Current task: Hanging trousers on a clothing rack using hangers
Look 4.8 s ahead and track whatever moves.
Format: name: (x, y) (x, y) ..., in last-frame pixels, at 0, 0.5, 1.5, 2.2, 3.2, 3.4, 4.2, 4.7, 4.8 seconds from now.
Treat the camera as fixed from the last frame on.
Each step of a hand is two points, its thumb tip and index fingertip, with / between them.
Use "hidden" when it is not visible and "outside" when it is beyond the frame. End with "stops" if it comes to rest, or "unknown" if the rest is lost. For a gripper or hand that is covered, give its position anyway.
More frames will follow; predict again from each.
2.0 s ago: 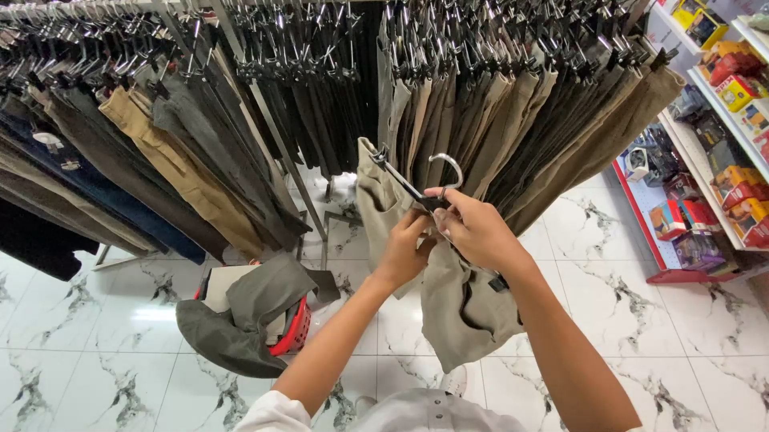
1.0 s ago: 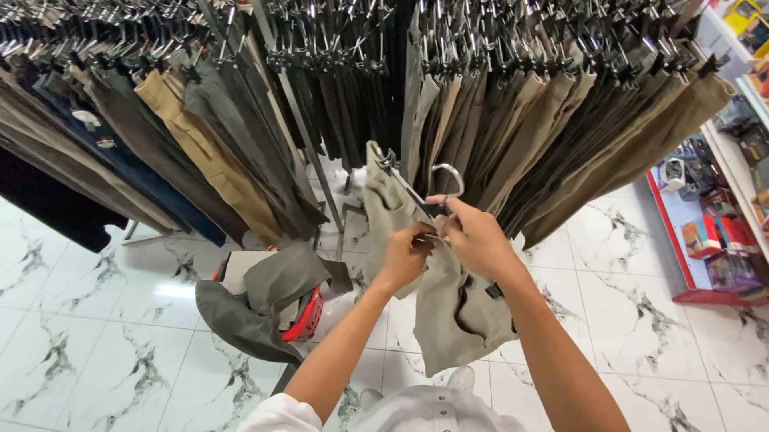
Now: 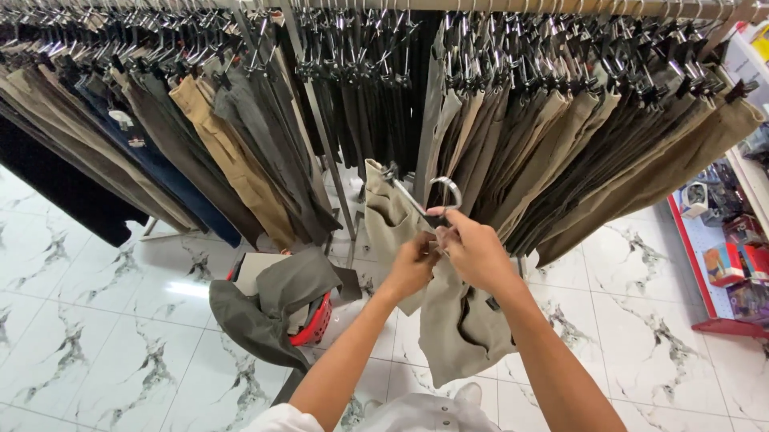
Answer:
light beige trousers on a clip hanger: (442, 286) (441, 283) (421, 290) (421, 292) (425, 293) (424, 294) (419, 296) (420, 290) (423, 286)
left hand: (438, 250)/(440, 246) (438, 248)/(435, 244) (418, 252)/(413, 249) (411, 262)/(408, 257) (426, 269)/(417, 255) (428, 268)/(420, 255) (426, 263)/(419, 252) (428, 268)/(421, 247) (426, 268)/(421, 246)
right hand: (443, 233)/(435, 215) (452, 231)/(443, 211) (429, 242)/(417, 219) (428, 242)/(418, 223) (427, 244)/(416, 224) (428, 244)/(416, 225) (420, 248)/(410, 233) (432, 244)/(420, 224) (444, 232)/(432, 216)

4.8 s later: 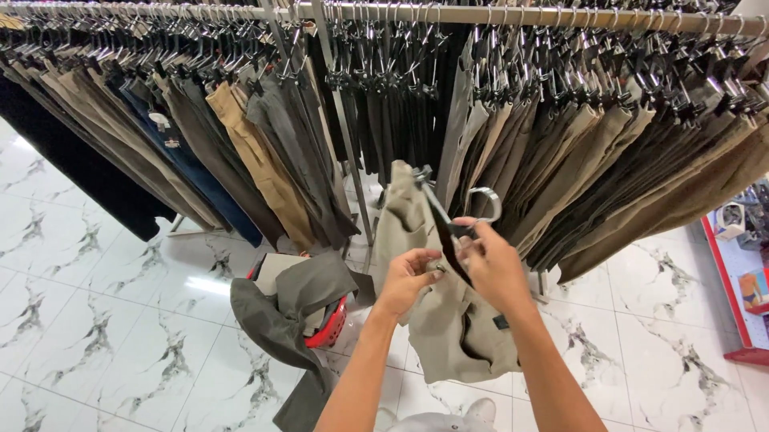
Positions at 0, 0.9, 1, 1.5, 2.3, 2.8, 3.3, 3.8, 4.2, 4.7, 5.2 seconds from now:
light beige trousers on a clip hanger: (442, 295) (446, 295) (447, 293) (452, 296) (476, 292) (504, 292) (492, 270) (440, 208) (429, 155) (428, 158) (439, 124)
left hand: (446, 277)/(441, 255) (445, 272)/(449, 256) (445, 272)/(450, 256) (448, 277)/(451, 260) (469, 269)/(465, 252) (483, 266)/(480, 244) (466, 247)/(459, 233) (434, 181)/(433, 179) (429, 164)/(431, 157) (451, 111)/(464, 77) (429, 106)/(434, 89)
right hand: (467, 241)/(455, 225) (468, 244)/(458, 228) (469, 244)/(457, 228) (471, 243)/(460, 229) (479, 245)/(465, 231) (505, 236)/(480, 218) (482, 214)/(466, 203) (446, 155)/(440, 146) (449, 128)/(449, 122) (444, 131)/(447, 123) (452, 92)/(453, 83)

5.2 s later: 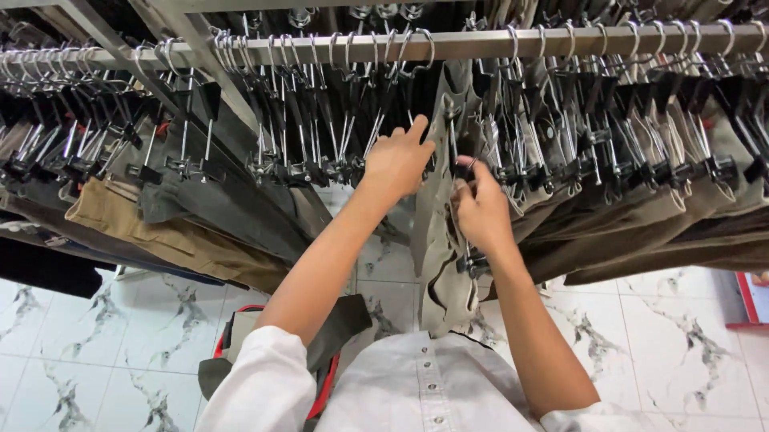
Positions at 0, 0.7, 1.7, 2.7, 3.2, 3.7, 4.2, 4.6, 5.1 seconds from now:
light beige trousers on a clip hanger: (445, 234) (444, 188) (435, 169) (446, 186) (449, 175) (456, 171) (454, 145) (456, 135) (453, 137)
left hand: (419, 178)/(423, 150) (419, 192)/(423, 161) (406, 215)/(401, 194) (450, 231)/(456, 217) (469, 224)/(467, 205) (477, 219)/(465, 178) (475, 200)/(472, 149) (477, 188)/(470, 139) (451, 185)/(462, 151)
right hand: (460, 184)/(457, 161) (460, 94)/(468, 76) (468, 213)/(494, 186) (472, 239)/(482, 239) (466, 233)/(487, 248) (504, 198)/(517, 195) (480, 186)/(473, 161) (482, 177)/(484, 166) (480, 169)/(478, 155)

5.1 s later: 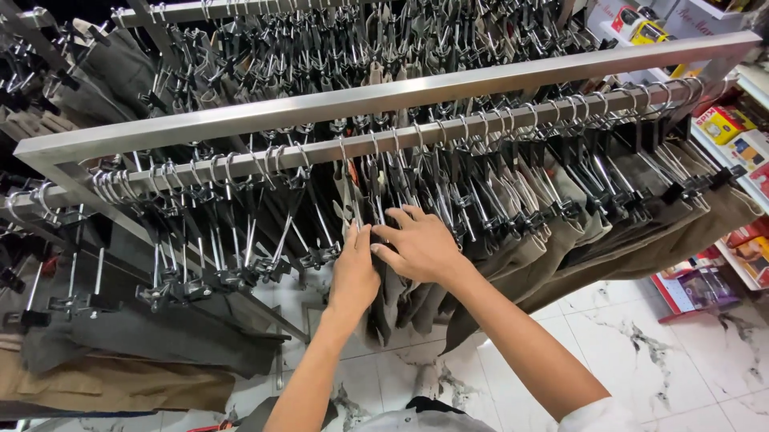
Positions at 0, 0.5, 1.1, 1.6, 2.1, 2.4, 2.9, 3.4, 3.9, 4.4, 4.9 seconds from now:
light beige trousers on a clip hanger: (354, 218) (355, 219) (357, 221) (360, 215) (356, 210) (354, 212) (357, 213) (350, 214) (357, 222) (357, 225) (367, 251)
left hand: (362, 261)/(365, 229) (368, 265)/(358, 216) (387, 266)/(378, 226) (402, 259)/(390, 231) (421, 264)/(407, 234) (397, 267)/(400, 238) (399, 255)/(386, 228) (391, 258)/(385, 235) (404, 282)/(398, 245) (375, 288)/(387, 271) (395, 301)/(386, 285)
right hand: (377, 247)/(376, 232) (369, 170)/(375, 151) (361, 175)/(357, 134) (448, 260)/(437, 229) (424, 258)/(433, 225) (418, 256)/(439, 228) (410, 262)/(421, 239) (422, 280)/(422, 248) (437, 272)/(446, 264) (407, 295)/(424, 276) (421, 283)/(419, 281)

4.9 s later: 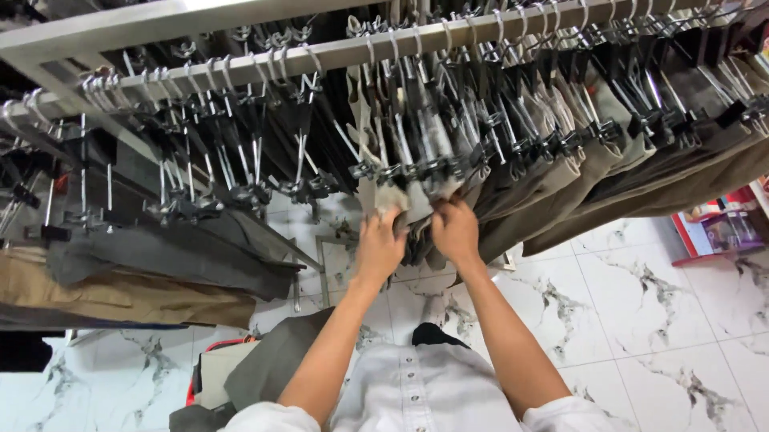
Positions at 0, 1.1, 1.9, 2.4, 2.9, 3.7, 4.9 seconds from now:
dark olive-grey trousers: (272, 366) (272, 366) (272, 366) outside outside outside outside
left hand: (407, 229)/(399, 211) outside outside outside outside outside outside
right hand: (434, 211)/(433, 210) (430, 383)/(427, 378) outside outside outside/(278, 430) outside outside

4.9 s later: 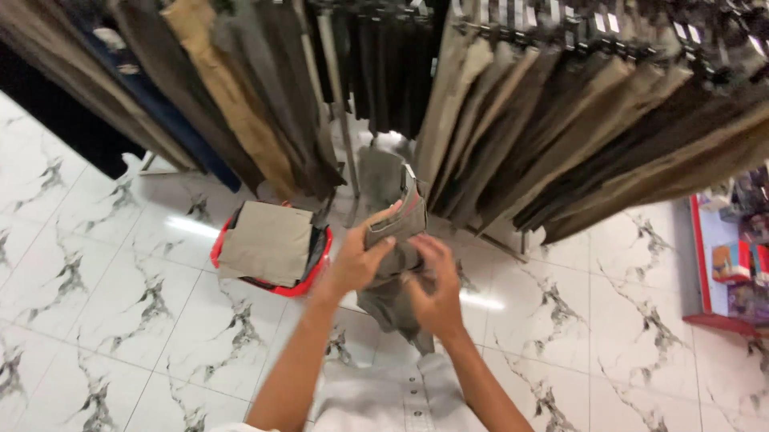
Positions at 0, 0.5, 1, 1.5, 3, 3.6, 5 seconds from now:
dark olive-grey trousers: (392, 246) (451, 254) (461, 220) (514, 188) (499, 162) (475, 161) (487, 178)
left hand: (391, 239)/(399, 202) (459, 213)/(486, 195) (403, 185)/(404, 168) (437, 161)/(433, 137) (450, 92)/(490, 93) (439, 79)/(486, 102) (487, 111)/(484, 124)
right hand: (406, 274)/(412, 237) (548, 242)/(550, 219) (575, 176)/(579, 177) (583, 116)/(575, 117) (574, 101)/(584, 88) (599, 100)/(599, 97) (575, 71)/(593, 102)

